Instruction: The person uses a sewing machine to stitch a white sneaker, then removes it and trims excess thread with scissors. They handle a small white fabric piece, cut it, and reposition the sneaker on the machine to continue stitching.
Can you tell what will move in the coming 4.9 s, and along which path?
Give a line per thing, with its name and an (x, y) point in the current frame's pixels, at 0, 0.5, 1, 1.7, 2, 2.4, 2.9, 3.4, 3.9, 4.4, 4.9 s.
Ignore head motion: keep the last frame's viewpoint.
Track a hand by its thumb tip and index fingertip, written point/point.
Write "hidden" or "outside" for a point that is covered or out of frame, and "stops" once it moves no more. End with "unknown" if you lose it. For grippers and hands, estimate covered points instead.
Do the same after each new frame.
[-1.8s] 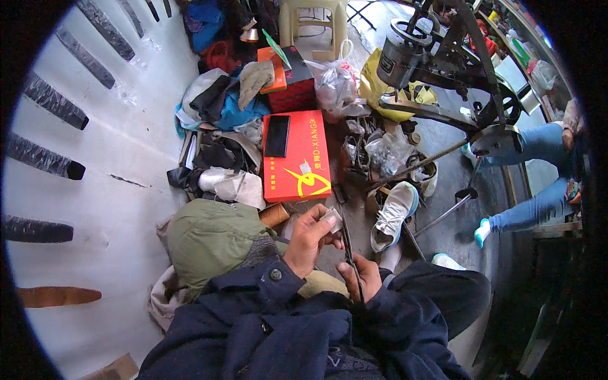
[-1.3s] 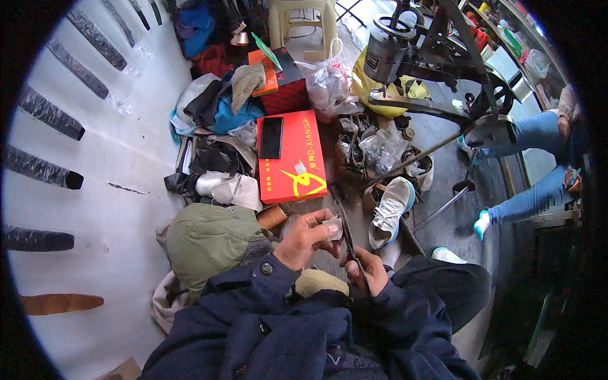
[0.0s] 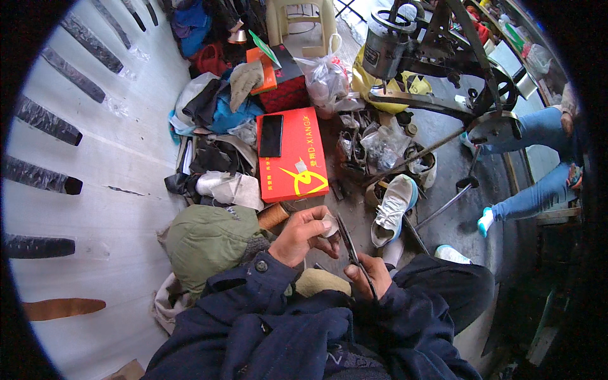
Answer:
black-handled scissors: (352, 254) (379, 236) (384, 233) (348, 252) (348, 252) (349, 251) (349, 252) (347, 257) (383, 237) (384, 234) (347, 251)
small white fabric patch: (330, 225) (341, 246) (349, 239) (331, 220) (331, 221) (330, 219) (331, 221) (326, 225) (341, 248) (349, 237) (334, 221)
left hand: (328, 223)/(333, 226) (340, 245)/(340, 247) (347, 243)/(346, 243) (330, 223)/(332, 221) (331, 224)/(333, 222) (327, 219)/(332, 221) (328, 219)/(334, 225) (323, 223)/(328, 224) (342, 246)/(341, 248) (346, 238)/(347, 235) (332, 219)/(331, 220)
right hand: (345, 269)/(345, 263) (356, 253)/(358, 251) (357, 246)/(360, 243) (339, 264)/(337, 260) (339, 263)/(339, 260) (339, 264)/(338, 258) (338, 264)/(340, 260) (335, 267)/(343, 269) (353, 250)/(357, 247) (357, 246)/(359, 242) (338, 261)/(336, 258)

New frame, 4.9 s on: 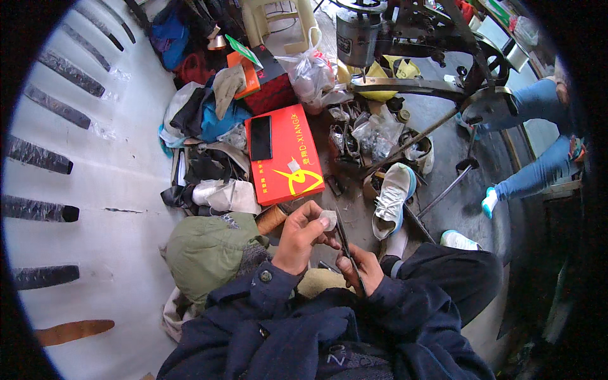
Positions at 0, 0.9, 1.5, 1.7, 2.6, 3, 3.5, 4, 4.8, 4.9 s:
black-handled scissors: (346, 249) (347, 245) (347, 243) (348, 243) (349, 245) (354, 246) (331, 193) (304, 163) stops
small white fabric patch: (328, 220) (330, 220) (331, 222) (331, 222) (331, 221) (332, 222) (355, 220) (336, 205) (361, 248) (364, 247)
left hand: (326, 219)/(325, 220) (327, 219)/(327, 220) (330, 221)/(330, 221) (329, 221)/(328, 223) (328, 218)/(330, 222) (331, 219)/(334, 224) (352, 221)/(353, 224) (329, 206)/(335, 210) (373, 233)/(367, 222) (374, 231)/(373, 214)
right hand: (337, 261)/(335, 256) (341, 261)/(340, 260) (344, 259)/(342, 258) (341, 260)/(336, 250) (340, 261)/(340, 250) (346, 258)/(352, 260) (328, 209)/(335, 207) (322, 183)/(326, 174) (370, 250)/(371, 244) (367, 250)/(367, 243)

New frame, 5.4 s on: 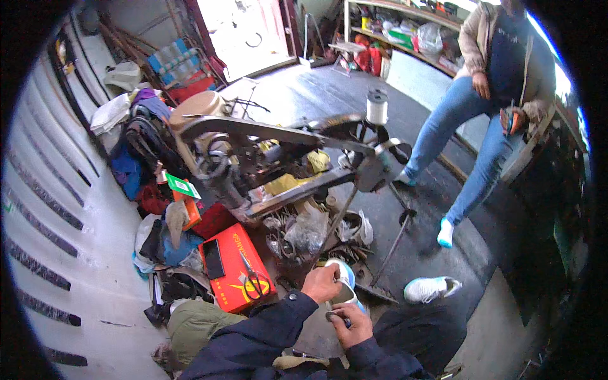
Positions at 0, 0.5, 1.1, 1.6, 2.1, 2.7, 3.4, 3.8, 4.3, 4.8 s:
white sneaker with blue sole: (343, 285) (289, 289) (289, 308) (288, 307) (290, 309) (295, 312) (298, 315) (308, 315) stops
left hand: (339, 283)/(335, 277) (317, 301)/(313, 291) (248, 295)/(251, 265) (250, 293)/(257, 266) (255, 295)/(270, 272) (259, 293)/(276, 277) (264, 302)/(283, 278) (272, 301)/(284, 277) (269, 301)/(282, 278) (273, 299)/(291, 277)
right hand: (333, 318)/(335, 314) (306, 330)/(307, 320) (320, 320)/(315, 318) (314, 334)/(305, 323) (300, 309)/(292, 301) (308, 319)/(300, 305) (333, 311)/(305, 299) (351, 306)/(316, 299) stops

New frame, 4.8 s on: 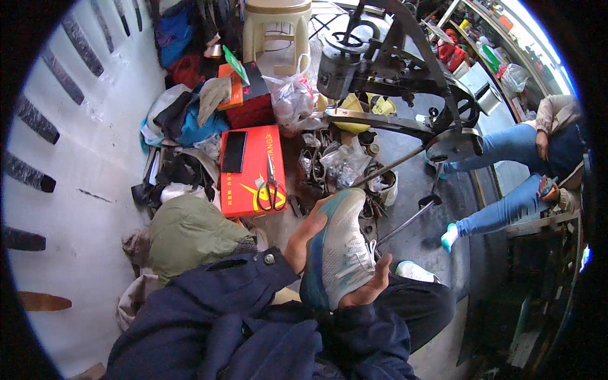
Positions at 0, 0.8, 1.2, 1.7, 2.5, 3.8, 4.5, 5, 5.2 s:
white sneaker with blue sole: (337, 249) (338, 238) (340, 240) (335, 242) (326, 235) (326, 252) (323, 249) (329, 249) (331, 250)
left hand: (322, 216)/(342, 199) (320, 209)/(334, 184) (323, 218)/(347, 196) (324, 221)/(339, 194) (298, 216)/(302, 175) (311, 206)/(330, 195) (317, 205)/(336, 194) (321, 208)/(340, 196) (324, 208)/(342, 195)
right hand: (391, 256)/(353, 233) (371, 258)/(335, 235) (378, 258)/(335, 234) (371, 259)/(335, 234) (342, 255)/(314, 228) (357, 262)/(327, 236) (362, 257)/(331, 234) (367, 261)/(338, 236) (375, 260)/(340, 233)

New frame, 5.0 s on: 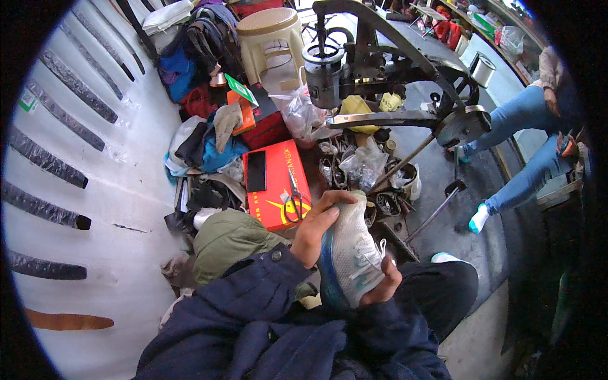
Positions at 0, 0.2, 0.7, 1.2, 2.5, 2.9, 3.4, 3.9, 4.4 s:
left hand: (336, 213)/(352, 199) (338, 213)/(355, 198) (344, 212)/(362, 198) (346, 222)/(358, 200) (343, 216)/(355, 199) (345, 216)/(359, 197) (344, 217)/(357, 197) (343, 216)/(357, 197) (339, 217)/(352, 198)
right hand: (388, 259)/(359, 238) (395, 256)/(361, 235) (409, 255)/(368, 233) (404, 256)/(375, 237) (400, 251)/(366, 233) (408, 252)/(369, 233) (411, 252)/(367, 232) (413, 256)/(370, 229) (413, 252)/(369, 234)

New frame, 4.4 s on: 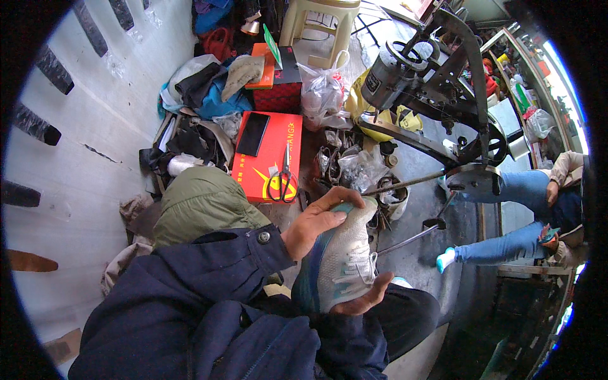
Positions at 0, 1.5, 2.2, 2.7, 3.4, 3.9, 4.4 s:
white sneaker with blue sole: (336, 258) (329, 260) (328, 261) (327, 261) (326, 261) (326, 259) (336, 198)
left hand: (342, 220)/(360, 205) (338, 221)/(356, 207) (336, 222)/(354, 205) (335, 222)/(353, 206) (335, 221)/(353, 205) (328, 219)/(348, 199) (302, 151)/(307, 170)
right hand: (395, 276)/(356, 243) (380, 265)/(346, 237) (365, 266)/(349, 243) (359, 263)/(343, 240) (352, 260)/(340, 242) (356, 272)/(342, 242) (342, 225)/(335, 220)

